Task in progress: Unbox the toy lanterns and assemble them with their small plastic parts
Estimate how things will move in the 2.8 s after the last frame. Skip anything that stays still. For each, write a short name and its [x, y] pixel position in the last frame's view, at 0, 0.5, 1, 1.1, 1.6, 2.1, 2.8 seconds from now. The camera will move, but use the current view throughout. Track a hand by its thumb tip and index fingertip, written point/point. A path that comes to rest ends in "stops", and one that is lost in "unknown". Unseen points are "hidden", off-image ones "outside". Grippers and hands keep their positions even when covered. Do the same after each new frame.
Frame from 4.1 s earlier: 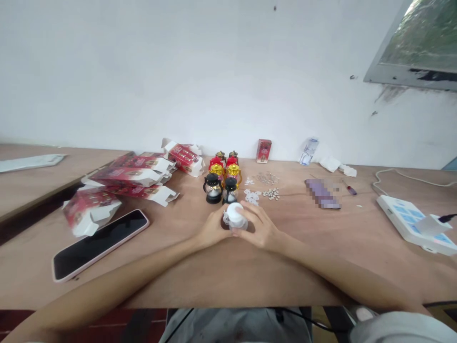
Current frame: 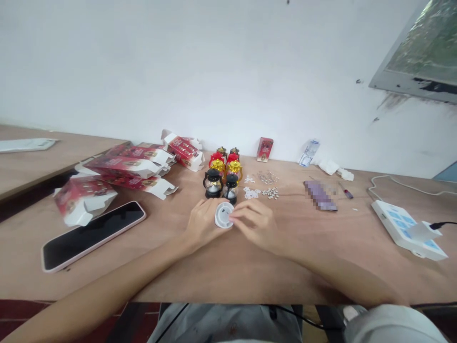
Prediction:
white toy lantern: [224, 214] [222, 212] [222, 210] [221, 210] [222, 212] [223, 212] [242, 222]
left hand: [231, 217]/[227, 206] [228, 212]/[225, 203] [227, 210]/[224, 203] [227, 210]/[223, 202] [226, 213]/[224, 202] [227, 213]/[226, 207] [243, 219]/[242, 216]
right hand: [233, 217]/[231, 218] [225, 214]/[224, 215] [228, 215]/[225, 220] [230, 212]/[228, 218] [253, 196]/[252, 200] [222, 216]/[228, 207] [247, 221]/[245, 219]

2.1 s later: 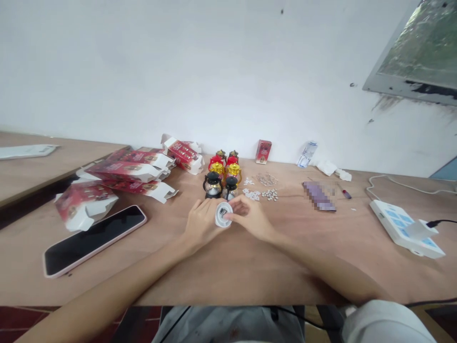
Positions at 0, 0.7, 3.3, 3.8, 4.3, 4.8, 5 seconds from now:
white toy lantern: [223, 214] [243, 224] [208, 202] stops
left hand: [228, 215]/[226, 209] [243, 220]/[242, 217] [226, 234]/[232, 229] [247, 240]/[251, 227] [245, 229]/[248, 219] [244, 230]/[246, 219] [242, 229]/[242, 219]
right hand: [222, 218]/[228, 209] [247, 222]/[245, 221] [275, 181]/[274, 182] [296, 264]/[296, 230] [273, 205]/[281, 193] [267, 148]/[269, 136] [260, 155]/[265, 137]

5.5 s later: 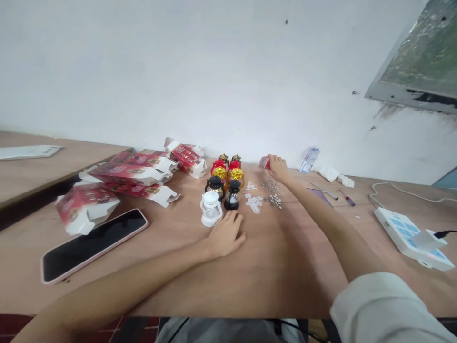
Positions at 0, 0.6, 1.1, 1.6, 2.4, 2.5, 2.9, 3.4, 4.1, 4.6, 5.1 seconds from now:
red cardboard lantern box: [266, 162] [262, 219] [257, 227] [256, 225] [256, 223] [257, 224] [258, 215] [270, 174] [259, 154] [257, 155] [254, 171]
left hand: [243, 232]/[242, 224] [250, 229]/[247, 212] [249, 228]/[243, 218] [247, 227]/[242, 216] [248, 228]/[240, 216] [252, 234]/[242, 218] [251, 236]/[238, 213] [255, 194]/[254, 154] [253, 169]/[256, 144] [254, 171]/[248, 129] [248, 180]/[260, 150]
right hand: [269, 166]/[268, 156] [288, 216]/[282, 198] [285, 217]/[279, 199] [284, 218]/[278, 201] [276, 218]/[273, 217] [276, 218]/[273, 220] [297, 197]/[293, 200] [306, 176]/[303, 178] [267, 165]/[272, 152] [271, 168]/[279, 142] [271, 167]/[252, 156]

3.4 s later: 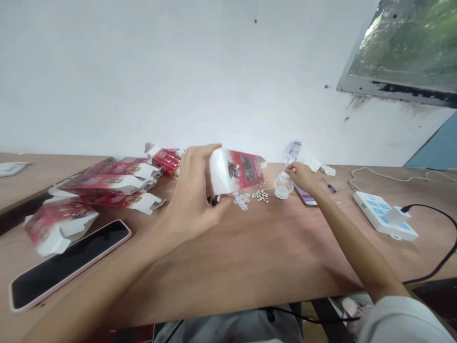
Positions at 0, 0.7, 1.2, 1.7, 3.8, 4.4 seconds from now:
red cardboard lantern box: [236, 171] [222, 154] [221, 155] [224, 171] hidden [121, 182]
white toy lantern: [283, 185] hidden hidden hidden [283, 188] [239, 183]
left hand: [230, 193]/[224, 154] [230, 169]/[228, 145] [232, 171]/[219, 130] [228, 179]/[235, 149] unknown
right hand: [288, 171]/[286, 173] [237, 163]/[243, 150] [245, 166]/[249, 141] [247, 165]/[226, 156] [287, 181]/[282, 175] [231, 160]/[226, 162]

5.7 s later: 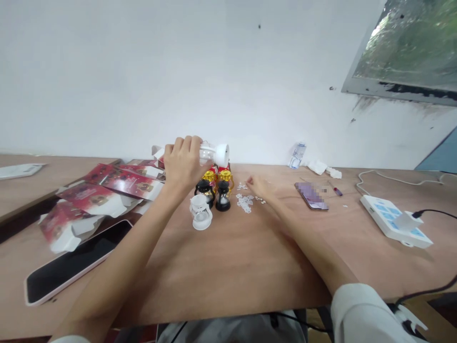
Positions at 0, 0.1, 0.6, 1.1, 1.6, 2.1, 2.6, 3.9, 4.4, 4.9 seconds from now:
white toy lantern: [208, 154] [211, 155] [217, 159] [215, 152] [225, 164] [221, 161] [228, 159] [203, 136] [221, 162] [224, 168]
thin wire lantern handle: hidden hidden hidden hidden hidden [239, 166] [259, 146] [261, 181] hidden hidden
left hand: [208, 159]/[204, 145] [209, 160]/[206, 146] [215, 167]/[210, 151] [232, 163]/[224, 151] [226, 149]/[237, 160] [222, 151]/[229, 157] [220, 156]/[217, 153] [204, 144]/[185, 131] [229, 165]/[224, 153] [231, 167]/[232, 158]
right hand: [248, 182]/[247, 185] [248, 186]/[246, 189] [247, 160]/[245, 159] [244, 156]/[238, 146] [240, 166]/[236, 153] [251, 159]/[248, 171] [268, 140]/[265, 152] [263, 178]/[262, 181] [254, 151]/[253, 151] [234, 173]/[226, 174]

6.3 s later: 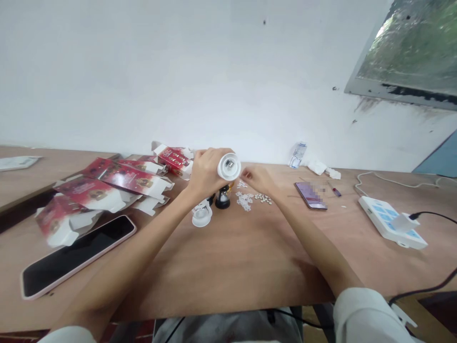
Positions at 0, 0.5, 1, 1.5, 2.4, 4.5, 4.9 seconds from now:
white toy lantern: [228, 167] [230, 170] [229, 169] [230, 167] [233, 168] [225, 207] [225, 207]
left hand: [234, 172]/[233, 159] [239, 172]/[236, 163] [235, 174]/[228, 164] [236, 175]/[224, 162] [236, 174]/[229, 162] unknown
right hand: [242, 178]/[244, 182] [235, 169]/[237, 169] [236, 168]/[233, 171] [244, 159]/[246, 161] [246, 237]/[248, 232] [271, 189]/[270, 190] [270, 181]/[269, 182]

